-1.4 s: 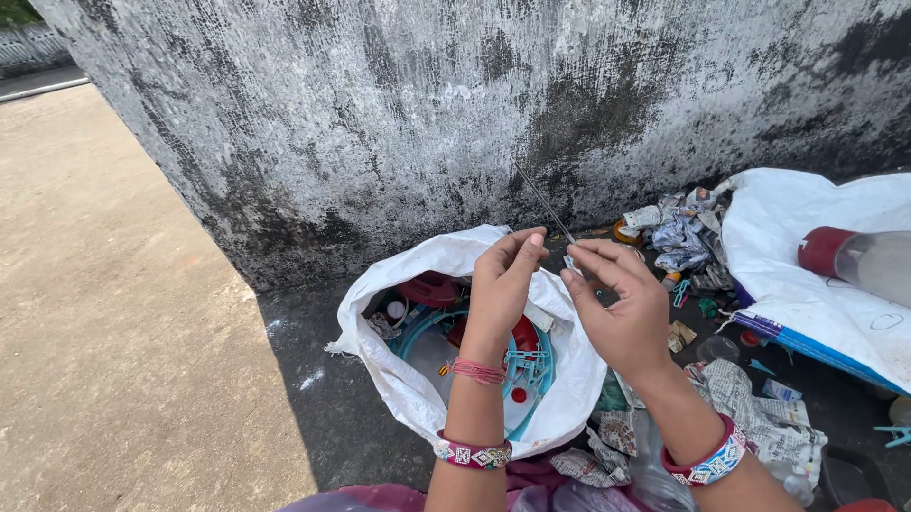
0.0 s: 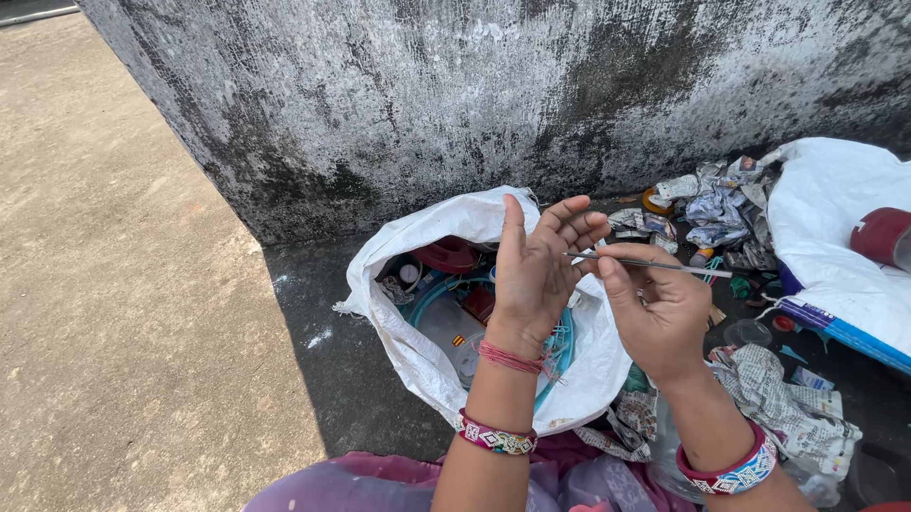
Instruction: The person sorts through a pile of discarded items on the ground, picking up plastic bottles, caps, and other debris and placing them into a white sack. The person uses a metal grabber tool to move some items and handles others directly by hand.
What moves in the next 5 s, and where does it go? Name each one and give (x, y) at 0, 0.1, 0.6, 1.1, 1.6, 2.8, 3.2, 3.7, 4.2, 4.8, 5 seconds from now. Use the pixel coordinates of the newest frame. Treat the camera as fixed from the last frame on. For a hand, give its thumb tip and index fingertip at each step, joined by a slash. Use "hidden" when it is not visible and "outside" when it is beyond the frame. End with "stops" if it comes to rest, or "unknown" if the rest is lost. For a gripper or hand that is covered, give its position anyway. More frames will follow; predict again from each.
small red cap: (783, 323) (783, 323) (783, 323) (783, 323) (783, 323) (783, 323) hidden hidden hidden (638, 212) (546, 264)
large crumpled newspaper sheet: (780, 402) (780, 402) (780, 402) (780, 402) hidden (816, 413) (755, 383) (784, 394) stops
left hand: (503, 201)/(588, 203) (499, 203)/(588, 202) (468, 207)/(547, 205) (354, 225)/(404, 218) (378, 221)/(423, 210) (531, 226)/(553, 226) (576, 245)/(589, 248) (552, 253)/(563, 256) (544, 253)/(556, 256) (523, 246)/(538, 246) (458, 264)/(453, 260)
right hand: (609, 265)/(604, 252) (601, 265)/(597, 256) (593, 264)/(588, 257) (483, 305)/(472, 288) (536, 312)/(527, 270) (726, 372)/(718, 363) (765, 326)/(793, 322) (729, 321)/(747, 318) (736, 339)/(762, 338) (606, 271)/(627, 227) (536, 332)/(540, 278)

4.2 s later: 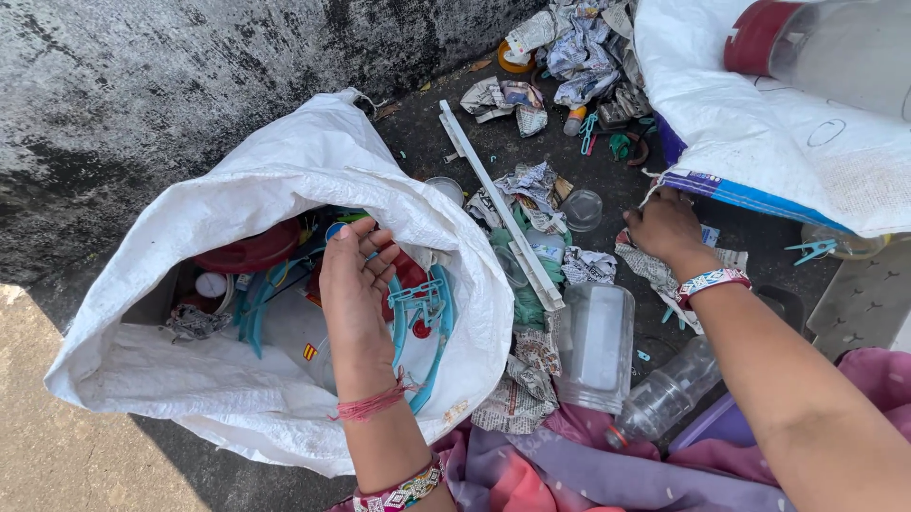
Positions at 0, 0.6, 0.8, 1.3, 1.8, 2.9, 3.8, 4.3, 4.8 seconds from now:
small red cap: hidden (417, 160) (302, 295) (230, 318) (252, 296) hidden hidden hidden hidden
small clear plastic cup: (581, 209) (581, 209) (581, 209) (581, 209) (581, 209) (581, 209) (581, 209) (604, 200) (601, 197)
left hand: (342, 233)/(371, 221) (301, 239)/(334, 222) (224, 291)/(228, 278) (148, 346)/(151, 329) (147, 357)/(142, 337) (210, 315)/(218, 296) (272, 289)/(276, 267) (279, 281)/(283, 261) (292, 277)/(300, 265)
right hand: (628, 214)/(654, 202) (418, 250)/(418, 181) (344, 377)/(314, 307) (304, 374)/(246, 336) (298, 322)/(276, 305) (524, 221)/(523, 199) (562, 268)/(572, 249) (590, 240)/(604, 192) (584, 258)/(593, 223)

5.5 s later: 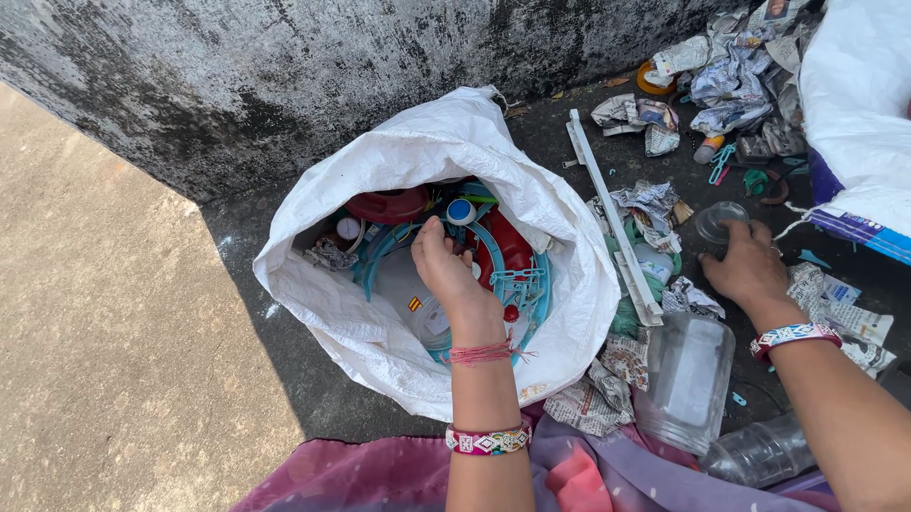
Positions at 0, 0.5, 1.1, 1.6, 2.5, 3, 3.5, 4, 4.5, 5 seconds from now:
small green plastic piece: (756, 181) (756, 181) (756, 181) (756, 181) (756, 181) (756, 181) (720, 182) (673, 184) (610, 186) (485, 265)
small clear plastic cup: (720, 222) (689, 220) (689, 220) (725, 214) (747, 217) (695, 255) stops
left hand: (434, 225)/(434, 216) (437, 224)/(437, 216) (438, 222)/(439, 213) (439, 227)/(439, 220) (437, 228)/(438, 219) (445, 233)/(447, 225) (450, 230)/(452, 223) (447, 216)/(452, 205) (289, 299)/(317, 255) (302, 258)/(323, 234)
right hand: (702, 259)/(725, 220) (690, 268)/(696, 256) (651, 269)/(655, 251) (710, 229)/(721, 186) (702, 243)/(706, 236) (722, 200)/(743, 193) (722, 170)/(747, 163) (717, 230)/(724, 231) (603, 201)/(611, 180) (475, 279)/(460, 238)

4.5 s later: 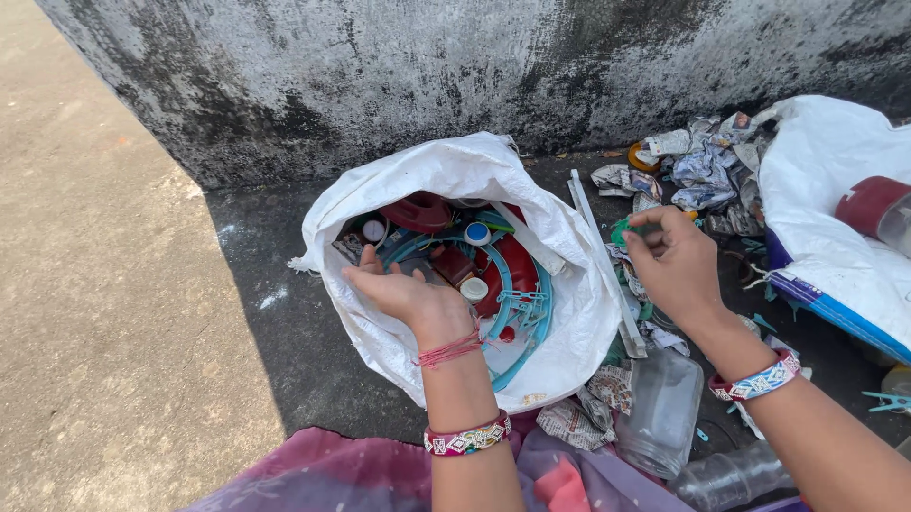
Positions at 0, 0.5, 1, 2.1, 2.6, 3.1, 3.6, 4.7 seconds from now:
small green plastic piece: (623, 232) (506, 282) (492, 278) stops
long white plastic strip: (606, 263) (606, 263) (606, 263) (606, 263) (618, 254) (636, 249) (678, 130) (755, 219)
small crumpled newspaper wad: (625, 183) (625, 183) (625, 183) (625, 183) (625, 183) (625, 183) (625, 183) (683, 198)
left hand: (348, 273)/(372, 242) (370, 238)/(384, 224) (450, 227)/(452, 218) (528, 226)/(528, 217) (599, 239)/(608, 230) (612, 241)/(623, 236) (599, 241)/(610, 238) (586, 233)/(597, 230)
right hand: (627, 237)/(634, 222) (510, 286)/(501, 249) (674, 283)/(662, 247) (755, 316)/(745, 282) (635, 345)/(651, 299) (669, 304)/(653, 301) (712, 228)/(706, 207) (876, 248)/(846, 235)

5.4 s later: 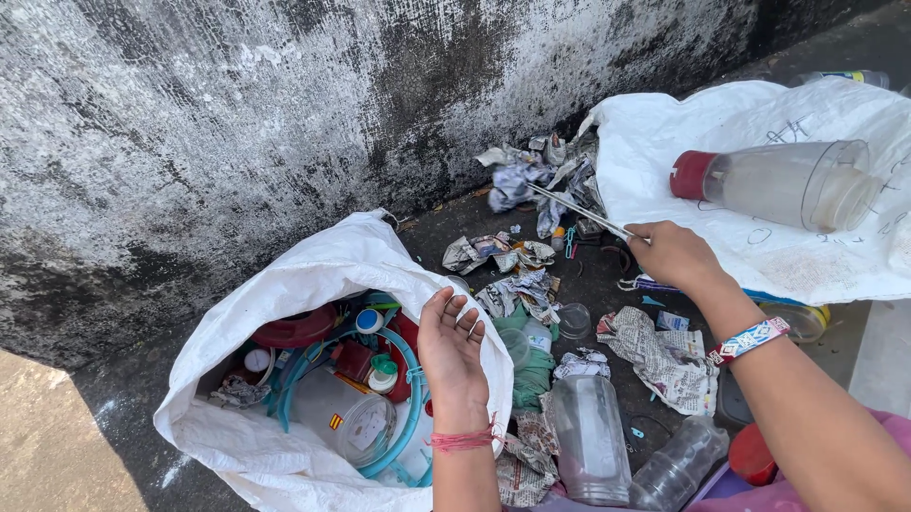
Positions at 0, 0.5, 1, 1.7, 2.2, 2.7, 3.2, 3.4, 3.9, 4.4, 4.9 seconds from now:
long white plastic strip: (584, 212) (596, 215) (626, 201) (575, 225) (621, 206) (618, 244) (613, 213) (617, 228) (625, 223) (612, 253) (624, 232)
bluish crumpled paper ball: (515, 182) (489, 206) stops
right hand: (631, 242)/(627, 231) (644, 241)/(641, 230) (693, 211)/(693, 203) (628, 247)/(624, 237) (684, 216)/(680, 208) (689, 248)/(676, 247) (656, 237)/(654, 228) (667, 245)/(659, 238) (684, 226)/(681, 225) (679, 256)/(671, 256) (689, 230)/(696, 229)

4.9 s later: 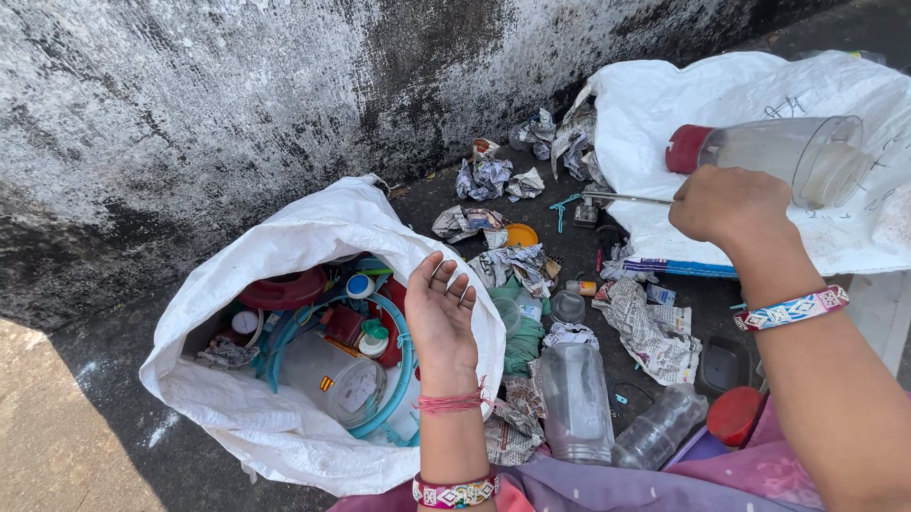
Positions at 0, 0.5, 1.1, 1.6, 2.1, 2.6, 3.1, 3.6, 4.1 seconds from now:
long white plastic strip: (628, 198) (623, 227) (603, 177) (603, 158) (577, 131) (557, 175) (569, 226) (685, 150) (652, 201)
white sack with blue trim: (750, 166) (750, 166) (750, 166) (750, 166) (750, 166) (750, 166) (750, 166) (775, 147) (788, 158)
left hand: (425, 265)/(439, 255) (410, 271)/(424, 262) (397, 273)/(409, 262) (400, 279)/(413, 267) (375, 283)/(391, 271) (373, 281)/(386, 269) (385, 268)/(399, 255) (382, 272)/(394, 261) (386, 272)/(402, 258)
right hand: (690, 199)/(696, 199) (721, 195)/(722, 195) (650, 198)/(652, 186) (671, 174)/(680, 160) (604, 153)/(609, 154) (608, 216)/(618, 203) (619, 277)/(615, 279) (772, 235)/(751, 204) (721, 273)/(707, 247)

